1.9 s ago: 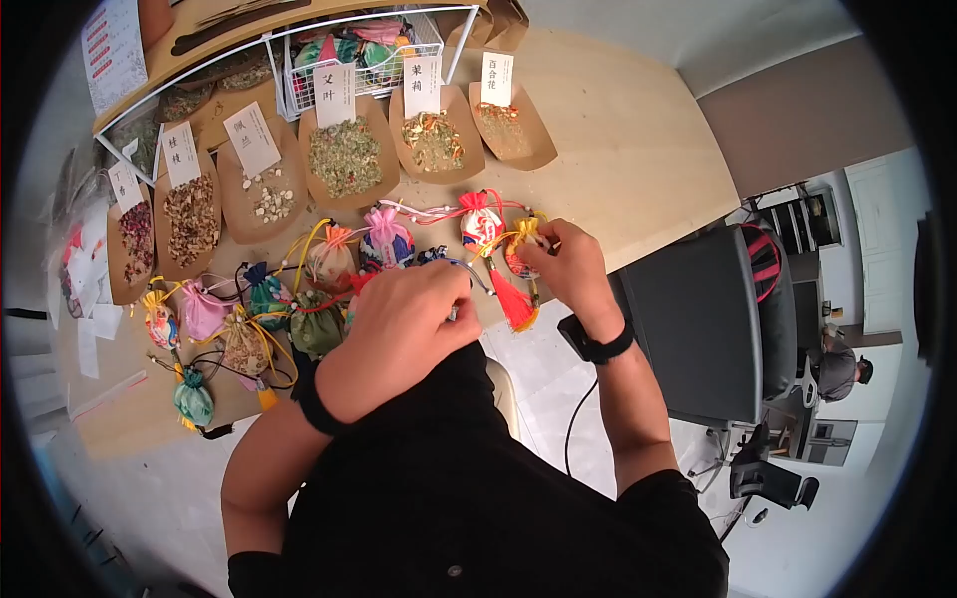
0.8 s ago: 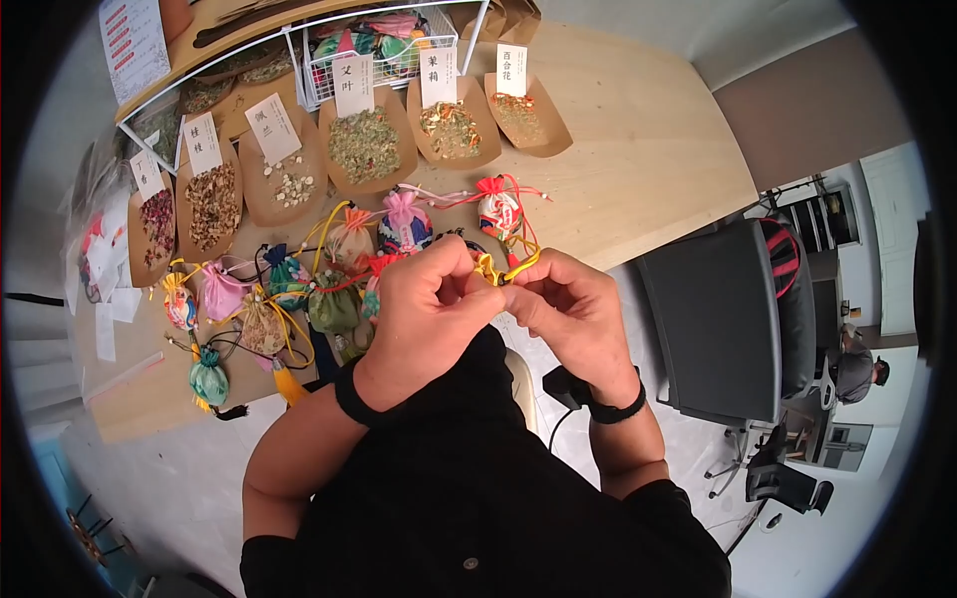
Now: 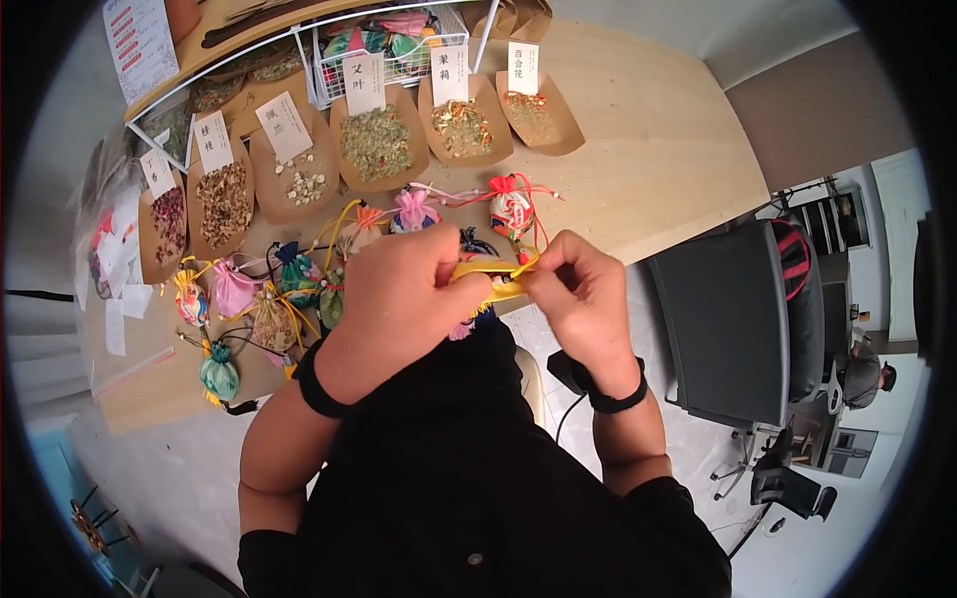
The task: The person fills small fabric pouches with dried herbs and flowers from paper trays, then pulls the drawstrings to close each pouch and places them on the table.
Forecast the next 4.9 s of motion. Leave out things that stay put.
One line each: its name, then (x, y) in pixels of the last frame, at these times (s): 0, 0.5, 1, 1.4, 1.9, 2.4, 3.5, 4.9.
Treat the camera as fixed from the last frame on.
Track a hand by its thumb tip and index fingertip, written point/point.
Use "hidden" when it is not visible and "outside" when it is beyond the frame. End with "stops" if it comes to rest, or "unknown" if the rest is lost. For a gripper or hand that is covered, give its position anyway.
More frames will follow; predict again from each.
yellow patterned pouch with yellow tassel: (490, 278) (530, 240) (548, 215) (573, 178) (575, 145) (583, 95) (554, 103) (559, 112)
left hand: (462, 279)/(431, 280) (503, 227)/(468, 245) (540, 184)/(505, 205) (563, 146)/(518, 168) (566, 161)/(571, 181) (577, 119)/(584, 146) (571, 72)/(540, 78) (580, 78)/(550, 78)
right hand: (529, 271)/(536, 278) (535, 279)/(559, 210) (567, 242)/(573, 216) (574, 217)/(586, 198) (609, 142)/(610, 135) (606, 106)/(596, 105) (567, 106)/(557, 117) (574, 110)/(576, 119)

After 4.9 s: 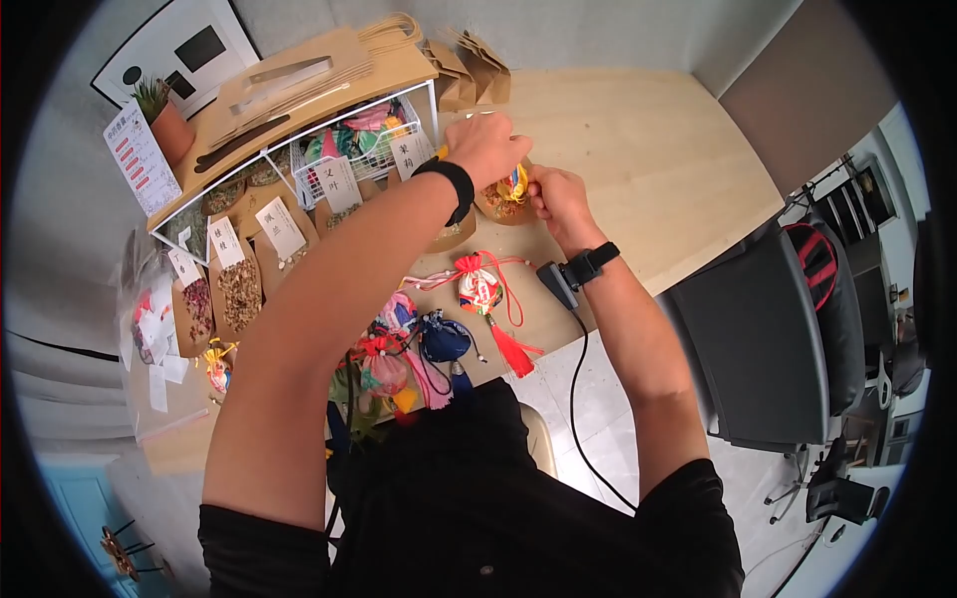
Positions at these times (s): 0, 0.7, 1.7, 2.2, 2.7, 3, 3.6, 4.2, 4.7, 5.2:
yellow patterned pouch with yellow tassel: (513, 181) (513, 177) (314, 175) (124, 329) (153, 315) (150, 320) (153, 324) stops
navy blue floral pouch: (443, 339) (443, 339) (443, 339) (443, 339) (443, 339) (443, 339) (443, 339) (445, 337) (444, 353) (444, 359)
left hand: (521, 143)/(497, 149) (523, 129)/(499, 144) (303, 169)/(329, 184) (124, 334)/(136, 339) (151, 322)/(167, 336) (164, 325)/(144, 340) (171, 314)/(174, 311) (396, 337)/(386, 335) (407, 344)/(391, 372) (407, 362)/(387, 361)
right hand: (531, 174)/(533, 183) (530, 169)/(535, 180) (564, 201)/(554, 199) (574, 250)/(571, 254) (573, 257)/(570, 257) (573, 261)/(569, 256) (444, 338)/(443, 304) (437, 348)/(428, 340) (436, 368)/(428, 365) (438, 380)/(430, 377)

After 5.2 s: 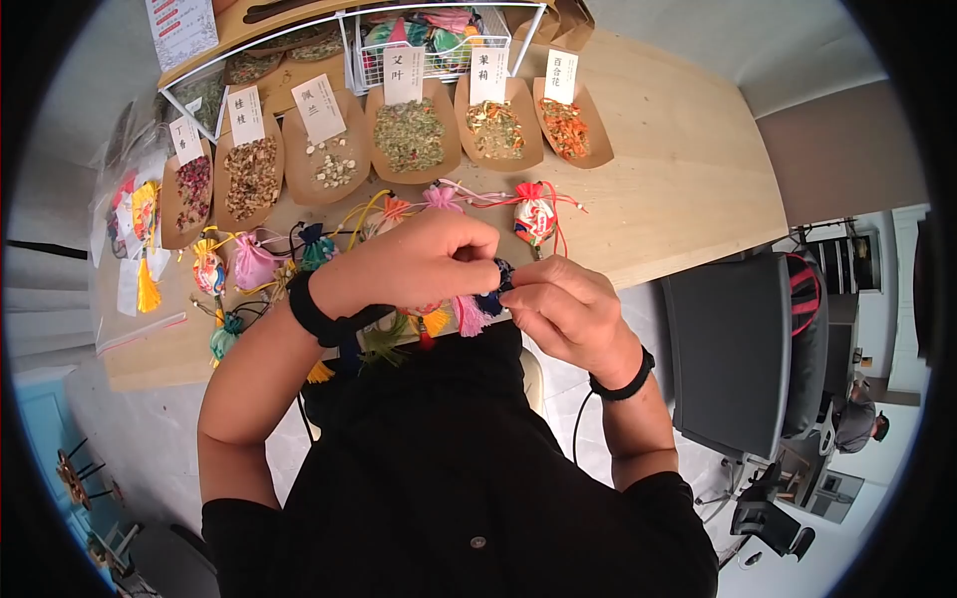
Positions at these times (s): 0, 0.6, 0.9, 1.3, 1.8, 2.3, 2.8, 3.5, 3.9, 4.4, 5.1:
navy blue floral pouch: (493, 284) (496, 268) (501, 254) (509, 250) (500, 250) (507, 230) (517, 208) (504, 120) (494, 110) (507, 122) (508, 120)
left hand: (486, 279)/(462, 275) (452, 273)/(429, 270) (474, 267)/(447, 263) (483, 261)/(456, 262) (484, 268)/(460, 243) (488, 212)/(478, 215) (527, 183)/(497, 189) (515, 171)/(522, 179) (488, 94)/(472, 134) (530, 84)/(492, 99) (529, 80)/(491, 96)
right hand: (516, 305)/(517, 300) (542, 291)/(543, 285) (533, 271)/(545, 251) (534, 260)/(543, 256) (536, 261)/(551, 254) (551, 281)/(552, 249) (517, 240)/(528, 217) (524, 110)/(532, 108) (511, 101)/(517, 109) (522, 109)/(522, 120) (521, 107)/(526, 120)

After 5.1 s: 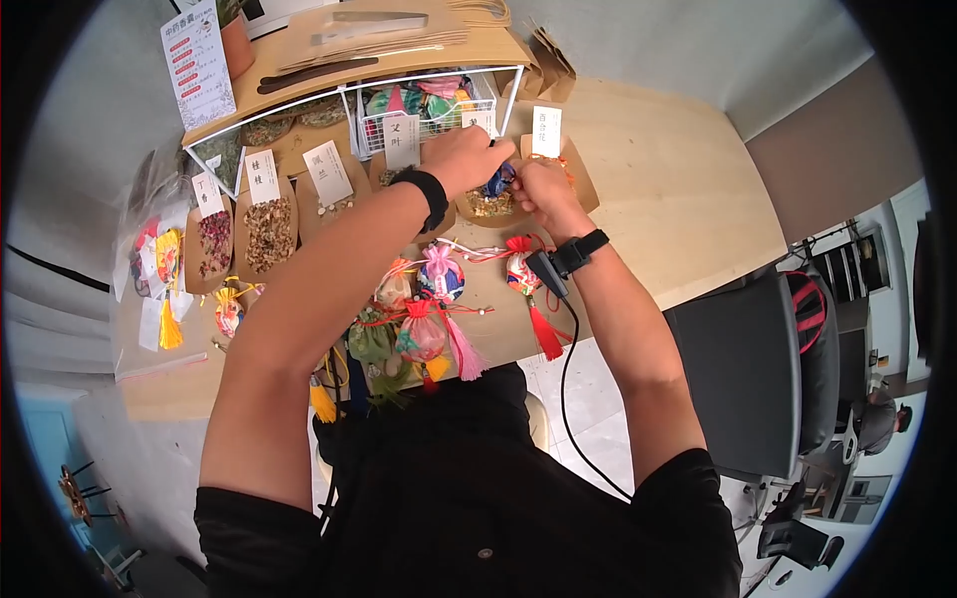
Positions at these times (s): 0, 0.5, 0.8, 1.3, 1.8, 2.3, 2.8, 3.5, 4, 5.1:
navy blue floral pouch: (499, 178) (498, 177) (499, 178) (499, 180) (498, 184) (498, 185) (464, 165) (121, 327) (141, 254) (159, 281)
left hand: (510, 142)/(479, 158) (510, 137)/(477, 161) (518, 143)/(481, 162) (515, 143)/(477, 164) (516, 150)/(474, 171) (502, 158)/(469, 172) (448, 152)/(446, 168) (118, 335)/(126, 344) (144, 251)/(157, 258) (164, 243)/(149, 249)
right hand: (507, 165)/(513, 178) (511, 167)/(514, 181) (513, 170)/(514, 187) (513, 172)/(516, 189) (510, 177)/(511, 192) (513, 177)/(516, 191) (499, 151)/(511, 176) (576, 248)/(567, 256) (592, 262)/(582, 268) (565, 274)/(559, 283)

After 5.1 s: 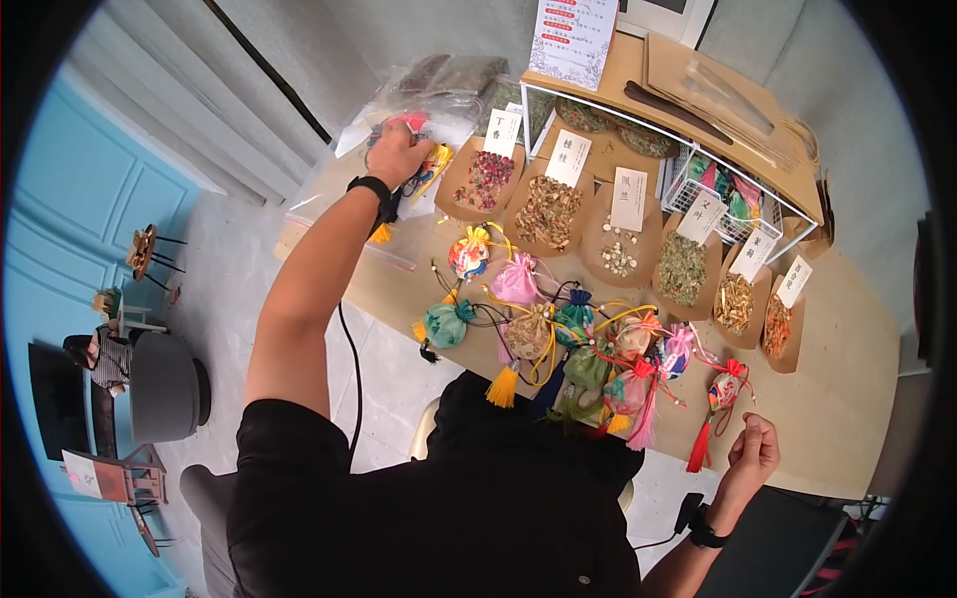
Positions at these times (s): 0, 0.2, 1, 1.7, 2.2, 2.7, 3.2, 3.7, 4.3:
navy blue floral pouch: (410, 173) hidden hidden (425, 168) stops
pink and green pouch with red top: (627, 390) (627, 390) (627, 390) (624, 390) (641, 390) (648, 407) (650, 407) (651, 403) (652, 393)
left hand: (430, 144)/(407, 137) (449, 152)/(429, 157) (437, 165)/(430, 160) (440, 135)/(429, 133) (634, 377)/(620, 371) (646, 418)/(631, 402) (652, 418)/(651, 411) (643, 411)/(635, 408) (650, 402)/(652, 381)
right hand: (756, 417)/(745, 420) (746, 414)/(735, 418) (699, 402)/(691, 407) (645, 394)/(660, 396) (637, 406)/(655, 407) (650, 421)/(666, 417) (650, 429)/(654, 426) (679, 433)/(676, 443) (678, 431)/(679, 440)

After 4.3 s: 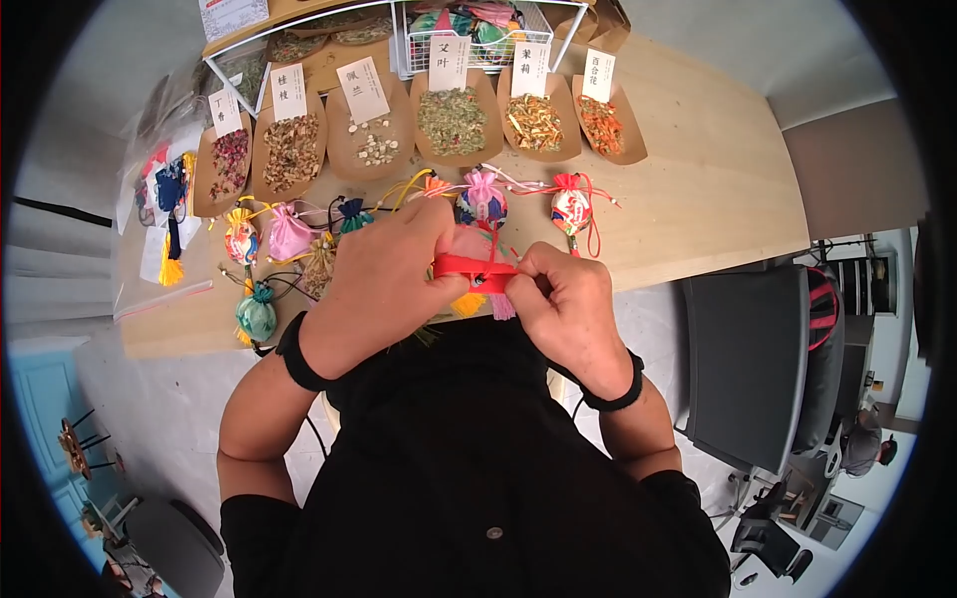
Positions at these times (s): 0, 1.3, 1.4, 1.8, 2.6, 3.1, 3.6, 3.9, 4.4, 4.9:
pink and green pouch with red top: (473, 256) (480, 214) (473, 212) (463, 214) (440, 171) (436, 110) (454, 105) (456, 109) (454, 105) (457, 101)
left hand: (456, 267)/(436, 245) (455, 210)/(432, 213) (454, 211)/(432, 215) (457, 217)/(435, 222) (462, 217)/(476, 183) (425, 127)/(416, 141) (449, 83)/(419, 87) (455, 72)/(429, 84) (452, 63)/(430, 76) (455, 64)/(433, 65)
right hand: (519, 278)/(528, 287) (521, 277)/(521, 239) (492, 281)/(489, 237) (469, 263)/(477, 223) (469, 163)/(474, 153) (449, 105)/(457, 114) (467, 93)/(468, 104) (468, 92)/(468, 104) (469, 90)/(467, 103) (470, 84)/(467, 96)

